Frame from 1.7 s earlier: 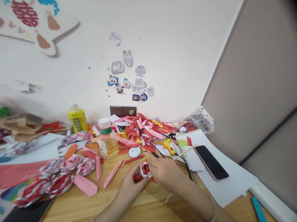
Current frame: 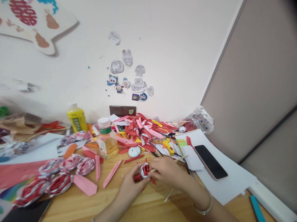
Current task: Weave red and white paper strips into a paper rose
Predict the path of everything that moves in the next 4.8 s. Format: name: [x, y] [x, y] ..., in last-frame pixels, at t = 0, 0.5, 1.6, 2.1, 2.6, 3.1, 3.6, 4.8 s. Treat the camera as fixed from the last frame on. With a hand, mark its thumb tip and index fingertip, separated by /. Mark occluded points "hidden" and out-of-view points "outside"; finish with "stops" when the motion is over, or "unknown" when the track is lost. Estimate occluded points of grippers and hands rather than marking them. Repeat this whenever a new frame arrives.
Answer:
thin wooden skewer: [169, 162] [171, 164] [172, 161] [176, 166] [176, 164] [178, 167] stops
right hand: [150, 172]/[153, 173] [149, 175]/[152, 171] [154, 159]/[149, 160] [151, 163]/[147, 159] [146, 171]/[146, 171] [147, 168]/[147, 171] stops

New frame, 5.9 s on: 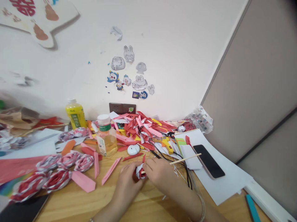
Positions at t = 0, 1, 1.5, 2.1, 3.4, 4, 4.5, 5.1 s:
red and white woven paper rose: [141, 172] [141, 172] [142, 172] [141, 169] [146, 175] [144, 175] [145, 189] [147, 185]
thin wooden skewer: [173, 163] [173, 164] [173, 163] [162, 152] hidden hidden hidden hidden
left hand: [142, 176]/[144, 166] [143, 176]/[144, 166] [144, 175]/[144, 165] [148, 172]/[144, 167] [143, 167]/[146, 162] [142, 168]/[142, 168] [147, 175]/[142, 177] [147, 175]/[144, 179]
right hand: [146, 167]/[146, 170] [147, 166]/[147, 171] [146, 165]/[146, 169] [160, 151]/[156, 148] [145, 166]/[144, 166] [144, 168]/[146, 168] [142, 176]/[146, 174] [146, 173]/[146, 173]

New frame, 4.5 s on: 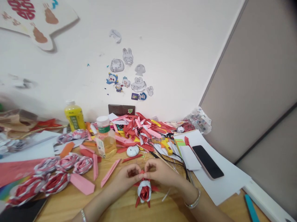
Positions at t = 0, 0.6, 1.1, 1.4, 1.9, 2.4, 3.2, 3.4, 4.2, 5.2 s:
red and white woven paper rose: [144, 191] [147, 187] [147, 187] [145, 188] [145, 189] [145, 187] [143, 188] [143, 188] [141, 178] [145, 176]
left hand: [146, 176]/[142, 178] [146, 177]/[143, 180] [145, 177]/[142, 182] [145, 176]/[142, 181] [145, 179]/[141, 182] [144, 171]/[144, 172] [142, 170]/[139, 174] [142, 170]/[139, 175] [139, 164]/[136, 170] [140, 170]/[143, 164]
right hand: [142, 177]/[145, 175] [146, 174]/[146, 175] [145, 177]/[144, 175] [143, 179]/[146, 179] [146, 179]/[146, 179] [145, 176]/[144, 177] [148, 176]/[136, 180] [148, 176]/[136, 184] [149, 169]/[138, 168] [144, 167]/[144, 164]

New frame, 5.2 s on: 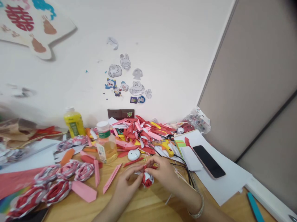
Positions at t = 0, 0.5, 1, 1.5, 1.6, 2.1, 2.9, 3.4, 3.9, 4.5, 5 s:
red and white woven paper rose: [148, 179] [148, 178] [147, 192] [146, 190] [146, 190] [146, 194] [147, 194] [144, 193] [142, 189] [141, 187] [144, 187]
left hand: [142, 173]/[145, 167] [143, 172]/[143, 173] [147, 176]/[143, 180] [147, 175]/[143, 181] [148, 178]/[144, 181] [146, 182]/[144, 185] [146, 185]/[144, 188] [145, 175]/[139, 179] [142, 171]/[138, 177] [139, 170]/[138, 175] [142, 168]/[138, 175]
right hand: [146, 170]/[146, 167] [145, 171]/[146, 169] [144, 179]/[148, 177] [146, 180]/[145, 178] [145, 180]/[144, 178] [145, 182]/[144, 181] [147, 183]/[146, 185] [143, 182]/[140, 184] [146, 179]/[137, 182] [147, 179]/[135, 178] [151, 179]/[140, 182]

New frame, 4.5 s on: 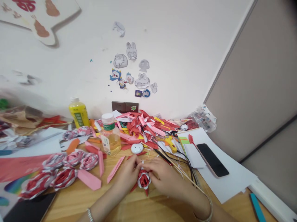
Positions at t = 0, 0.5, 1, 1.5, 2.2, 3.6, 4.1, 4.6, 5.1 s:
red and white woven paper rose: [144, 180] [147, 180] [149, 172] [149, 170] [148, 175] [146, 188] [146, 190] [146, 187] [145, 184]
left hand: [142, 163]/[141, 167] [145, 161]/[142, 168] [145, 160]/[145, 159] [147, 164]/[148, 160] [148, 164]/[144, 169] [149, 178]/[145, 178] [146, 171]/[145, 175] [148, 170]/[143, 175] [147, 166]/[141, 172]
right hand: [150, 173]/[138, 170] [154, 173]/[143, 175] [150, 163]/[149, 161] [150, 163]/[148, 160] [148, 166]/[150, 166] [146, 179]/[149, 176] [145, 178]/[144, 176] [145, 177]/[141, 180] [145, 177]/[143, 185]

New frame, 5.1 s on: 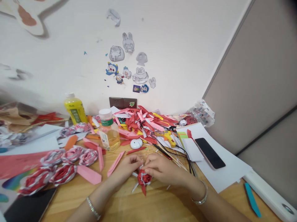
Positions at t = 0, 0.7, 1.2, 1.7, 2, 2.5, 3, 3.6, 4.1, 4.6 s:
red and white woven paper rose: [144, 178] [144, 168] [147, 169] [147, 167] [147, 181] [147, 176] [146, 179] [145, 179] [145, 177] [146, 177]
left hand: [146, 161]/[141, 167] [143, 156]/[138, 162] [146, 158]/[145, 159] [145, 159]/[144, 159] [148, 164]/[144, 167] [147, 167]/[145, 168] [147, 168]/[145, 171] [147, 165]/[143, 167] [147, 162]/[142, 165] [147, 162]/[142, 164]
right hand: [145, 171]/[142, 179] [153, 150]/[149, 160] [147, 159]/[147, 158] [147, 160]/[149, 159] [145, 169]/[148, 168] [146, 166]/[149, 166] [148, 168]/[147, 166] [145, 169]/[141, 170] [146, 170]/[139, 172] [145, 164]/[145, 175]

